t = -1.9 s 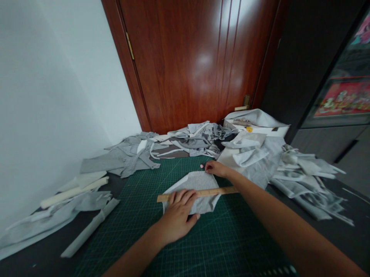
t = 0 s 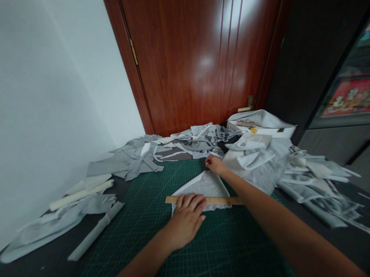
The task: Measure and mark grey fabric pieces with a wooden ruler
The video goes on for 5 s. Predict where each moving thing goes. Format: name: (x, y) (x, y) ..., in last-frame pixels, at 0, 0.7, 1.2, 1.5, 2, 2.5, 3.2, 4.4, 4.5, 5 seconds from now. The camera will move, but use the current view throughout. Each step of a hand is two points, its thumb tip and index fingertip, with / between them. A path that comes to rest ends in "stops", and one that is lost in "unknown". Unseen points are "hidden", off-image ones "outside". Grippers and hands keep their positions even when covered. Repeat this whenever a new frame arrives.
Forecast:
wooden ruler: (210, 201) (212, 188) (211, 189) (211, 189) (211, 188) (210, 188) stops
tapered grey fabric piece: (202, 193) (202, 182) stops
pink tailor's chalk: (208, 165) (202, 177) stops
left hand: (205, 218)/(210, 203) (206, 200)/(207, 188) (199, 199)/(203, 192) (196, 196)/(200, 197) (191, 194)/(195, 196) (195, 201)/(196, 194) (200, 209)/(198, 194) (198, 209)/(196, 195) (200, 209)/(197, 195) (207, 212)/(204, 197)
right hand: (207, 164)/(205, 164) (218, 179)/(213, 179) (223, 191)/(224, 189) (223, 191)/(225, 188) (224, 191)/(224, 188) (227, 192)/(222, 188) (228, 191)/(223, 189) (229, 194)/(223, 190) (229, 193)/(223, 190) (229, 192)/(221, 187)

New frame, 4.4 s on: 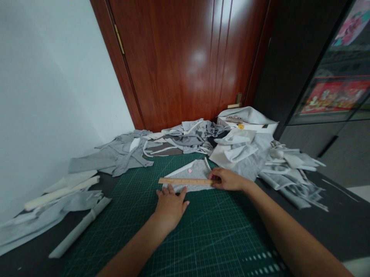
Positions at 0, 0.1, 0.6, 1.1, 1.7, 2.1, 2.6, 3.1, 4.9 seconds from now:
left hand: (186, 202)/(185, 188) (188, 201)/(186, 189) (195, 203)/(193, 190) (195, 204)/(193, 190) (194, 205)/(190, 191) (195, 205)/(189, 197) (194, 205)/(189, 197) (194, 205)/(189, 197) (196, 187)/(196, 186)

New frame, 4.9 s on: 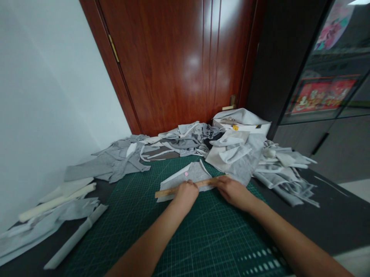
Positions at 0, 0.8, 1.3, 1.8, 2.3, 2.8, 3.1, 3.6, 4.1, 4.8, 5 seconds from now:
pink tailor's chalk: (186, 174) (186, 174) (186, 174) (186, 174) (185, 175) (196, 174) (197, 172) (198, 171) (197, 173) stops
left hand: (192, 190)/(193, 190) (192, 190)/(192, 188) (191, 193)/(192, 188) (194, 199)/(191, 190) (194, 202)/(191, 191) (192, 200)/(191, 189) (198, 200)/(198, 187) (199, 203)/(201, 191) (200, 205)/(201, 192) (192, 208)/(187, 195) (182, 202)/(184, 198)
right hand: (218, 188)/(212, 187) (220, 193)/(214, 185) (223, 188)/(219, 183) (195, 174)/(193, 176) (187, 175)/(186, 175) (195, 174)/(197, 176) stops

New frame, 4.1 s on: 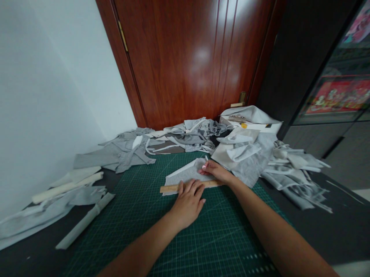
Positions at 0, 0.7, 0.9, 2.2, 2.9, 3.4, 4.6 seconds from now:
pink tailor's chalk: (203, 168) (203, 170) (202, 169) (202, 169) (202, 169) (181, 177) (166, 186)
left hand: (205, 199)/(206, 187) (197, 202)/(192, 190) (187, 196)/(189, 192) (171, 191)/(175, 190) (183, 197)/(185, 190) (194, 208)/(187, 192) (195, 211)/(188, 191)
right hand: (202, 168)/(205, 168) (201, 169)/(204, 170) (201, 169)/(205, 170) (200, 169)/(204, 170) (201, 169)/(204, 170) (181, 177)/(184, 178) (167, 185)/(166, 187)

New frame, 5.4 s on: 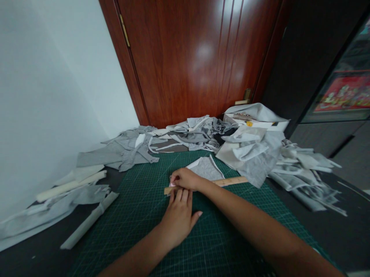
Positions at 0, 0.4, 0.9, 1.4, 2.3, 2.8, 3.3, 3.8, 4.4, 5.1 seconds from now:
wooden ruler: (206, 185) (206, 185) (205, 185) (205, 184) (207, 184) (207, 184) (206, 185) (203, 185) (220, 181) (233, 178)
tapered grey fabric piece: (197, 175) (197, 175) (197, 175) (197, 175) (197, 175) (197, 175) (197, 175) (193, 175) (195, 174) (199, 167)
pink tailor's chalk: (172, 185) (188, 182) (208, 179) (209, 178) hidden hidden (222, 164) stops
left hand: (201, 211)/(193, 190) (201, 207)/(194, 191) (202, 206)/(198, 190) (219, 202)/(212, 185) (217, 202)/(212, 186) (215, 200)/(212, 186) (196, 184)/(198, 179) (184, 180)/(182, 182) (178, 173)/(175, 178) (179, 180)/(182, 174)
right hand: (173, 184)/(171, 185) (189, 182)/(186, 184) (208, 180)/(206, 182) (208, 179)/(206, 181) (235, 170)/(231, 173) (227, 165)/(221, 163) (213, 187)/(207, 184) (209, 186)/(203, 184) (226, 181)/(221, 178) (235, 174)/(229, 172)

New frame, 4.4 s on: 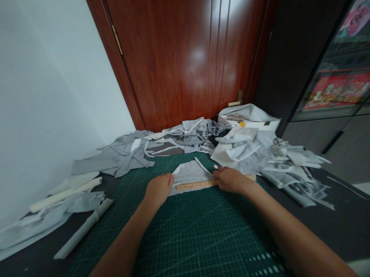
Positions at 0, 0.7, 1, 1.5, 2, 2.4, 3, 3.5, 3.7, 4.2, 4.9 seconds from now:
wooden ruler: (215, 182) (227, 179) (228, 179) (225, 177) (212, 180) (208, 185) (209, 185) (208, 184) (209, 184) (216, 191) (217, 190)
tapered grey fabric piece: (190, 177) (194, 170) (195, 169) (196, 173) (195, 192) (201, 211) (201, 211) (201, 209) (201, 208) (211, 220) (210, 218)
left hand: (172, 176)/(171, 182) (175, 184)/(177, 177) (174, 182)/(178, 181) (182, 191)/(184, 191) (206, 219)/(207, 220) (211, 208)/(210, 212) (200, 198)/(200, 186) (201, 198)/(195, 182) (199, 197)/(194, 183) (210, 207)/(202, 188) (198, 197)/(208, 192)
right hand: (221, 182)/(215, 179) (229, 175)/(224, 173) (229, 176)/(221, 172) (225, 178)/(218, 169) (215, 180)/(211, 178) (211, 184)/(207, 185) (209, 179)/(206, 178) (202, 184)/(195, 182) (204, 182)/(198, 180) (213, 179)/(211, 184) (212, 178)/(206, 183)

